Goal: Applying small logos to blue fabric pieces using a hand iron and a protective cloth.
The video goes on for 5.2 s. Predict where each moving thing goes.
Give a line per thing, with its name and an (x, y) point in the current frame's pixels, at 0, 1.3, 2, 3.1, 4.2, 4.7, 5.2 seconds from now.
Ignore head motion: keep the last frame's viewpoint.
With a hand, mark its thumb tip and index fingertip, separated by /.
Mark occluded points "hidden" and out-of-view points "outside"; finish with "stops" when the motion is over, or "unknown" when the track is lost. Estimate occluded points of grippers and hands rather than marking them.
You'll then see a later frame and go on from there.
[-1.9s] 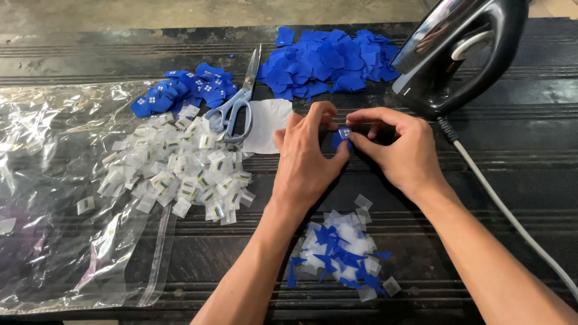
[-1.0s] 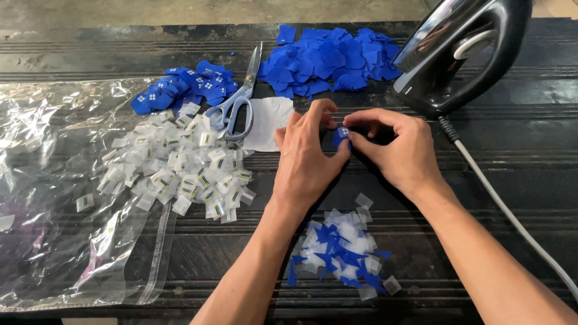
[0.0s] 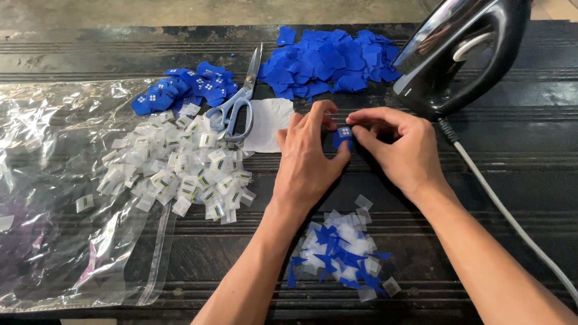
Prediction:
white protective cloth: (269, 125) (269, 125) (272, 113) (346, 112) (354, 135) (355, 141) (356, 143)
left hand: (344, 149)/(336, 112) (343, 150)/(336, 113) (301, 150)/(285, 120) (381, 146)/(374, 132) (331, 132)/(320, 105) (332, 135)/(326, 119) (351, 148)/(332, 127)
right hand: (352, 131)/(349, 115) (363, 123)/(355, 111) (374, 124)/(360, 114) (365, 111)/(362, 124) (373, 118)/(375, 113) (380, 122)/(375, 112) (389, 120)/(376, 110)

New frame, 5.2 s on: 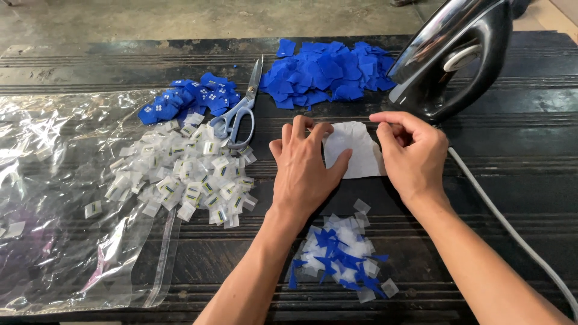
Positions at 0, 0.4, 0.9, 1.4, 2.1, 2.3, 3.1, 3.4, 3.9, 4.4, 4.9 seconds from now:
black hand iron: (449, 61) (449, 61) (464, 61) (437, 136) (433, 139) (433, 138) (433, 138) (439, 119) (453, 56) (446, 71) (448, 73)
left hand: (349, 155)/(330, 134) (350, 153)/(331, 133) (349, 153)/(330, 131) (355, 158)/(331, 130) (356, 159)/(331, 131) (354, 160)/(332, 131) (355, 159)/(331, 130) (355, 159)/(329, 130) (347, 156)/(331, 131) (343, 154)/(335, 133) (351, 173)/(342, 147)
right hand: (384, 127)/(372, 119) (468, 67)/(520, 86) (481, 22)/(494, 62) (397, 112)/(435, 102) (389, 119)/(427, 112) (390, 115)/(430, 101) (387, 119)/(424, 112) (405, 83)/(451, 78) (523, 8)/(488, 47) (529, 43)/(483, 74) (384, 130)/(390, 123)

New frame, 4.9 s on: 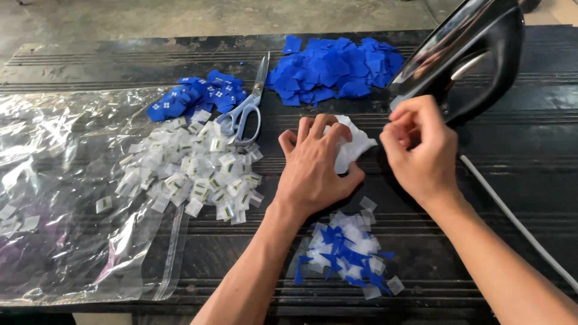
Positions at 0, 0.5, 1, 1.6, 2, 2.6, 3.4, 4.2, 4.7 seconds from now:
white protective cloth: (350, 144) (339, 138) (329, 130) (316, 128) (290, 111) (274, 123) (274, 129) stops
left hand: (355, 171)/(346, 145) (342, 147)/(338, 143) (327, 128)/(324, 124) (307, 119)/(307, 115) (297, 127)/(304, 115) (305, 136)/(292, 127) (336, 147)/(332, 136) (336, 146)/(337, 121) (335, 143)/(336, 115)
right hand: (389, 127)/(394, 121) (382, 133)/(382, 127) (352, 144)/(353, 138) (343, 160)/(342, 155) (346, 156)/(345, 154) (345, 154)/(346, 151) (346, 142)/(343, 132) (344, 141)/(342, 133) (345, 136)/(345, 134)

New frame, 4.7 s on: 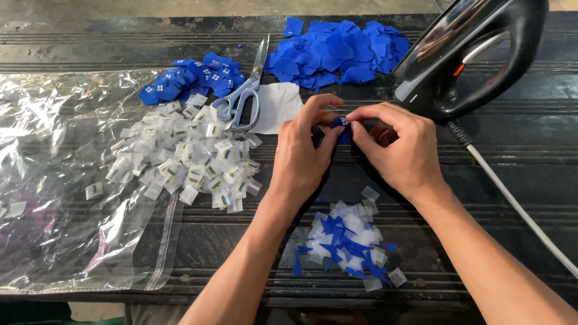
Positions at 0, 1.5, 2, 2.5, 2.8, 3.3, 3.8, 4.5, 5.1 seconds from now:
small blue fabric piece: (341, 129) (333, 118) (276, 91) hidden hidden hidden hidden hidden hidden
left hand: (340, 129)/(343, 99) (330, 111)/(328, 103) (267, 94)/(271, 88) (212, 79)/(196, 76) (249, 76)/(255, 66) (323, 116)/(330, 103) (322, 115)/(327, 109) (319, 115)/(326, 109) (323, 132)/(341, 85)
right hand: (351, 122)/(351, 119) (345, 130)/(348, 144) (350, 126)/(350, 144) (348, 126)/(351, 144) (347, 123)/(349, 142) (349, 118)/(343, 104) (344, 95)/(345, 87) (346, 107)/(341, 104) (355, 126)/(359, 119)

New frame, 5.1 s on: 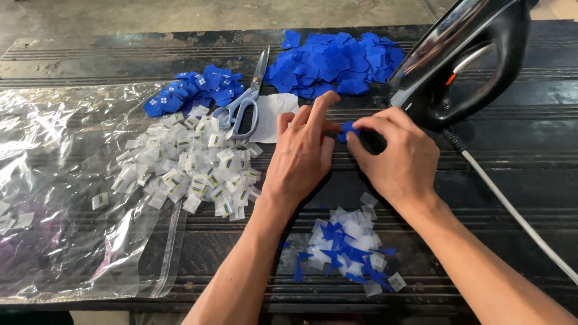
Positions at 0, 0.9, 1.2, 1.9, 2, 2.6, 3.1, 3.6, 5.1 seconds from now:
left hand: (322, 140)/(338, 96) (333, 139)/(345, 139) (335, 142)/(343, 144) (308, 130)/(321, 124) (284, 127)/(294, 116) (213, 164)/(210, 156) (218, 162)/(210, 151) (214, 159)/(213, 147) (320, 121)/(326, 109)
right hand: (352, 134)/(356, 127) (358, 134)/(354, 123) (356, 137)/(354, 127) (368, 129)/(360, 125) (369, 129)/(360, 124) (368, 130)/(359, 126) (366, 132)/(358, 128) (366, 134)/(356, 130) (363, 126)/(356, 124)

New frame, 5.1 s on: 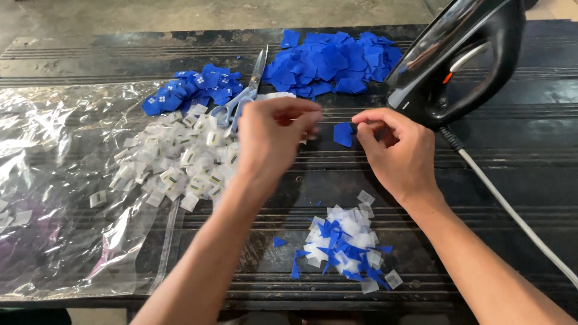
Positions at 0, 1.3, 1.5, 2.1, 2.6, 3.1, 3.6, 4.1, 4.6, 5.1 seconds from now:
small clear logo transfer film: hidden (346, 116) (347, 120) (345, 116) (350, 116) (344, 127) stops
left hand: (317, 119)/(322, 107) (344, 120)/(344, 115) (342, 120)/(345, 114) (338, 118)/(342, 105) (326, 113)/(332, 106) (343, 140)/(337, 134) stops
right hand: (360, 124)/(352, 122) (345, 126)/(345, 105) (343, 128)/(345, 110) (347, 129)/(343, 120) (353, 127)/(352, 116) (346, 129)/(347, 123) (344, 133)/(343, 126) (347, 133)/(344, 121) (342, 134)/(347, 117) (343, 133)/(346, 114)

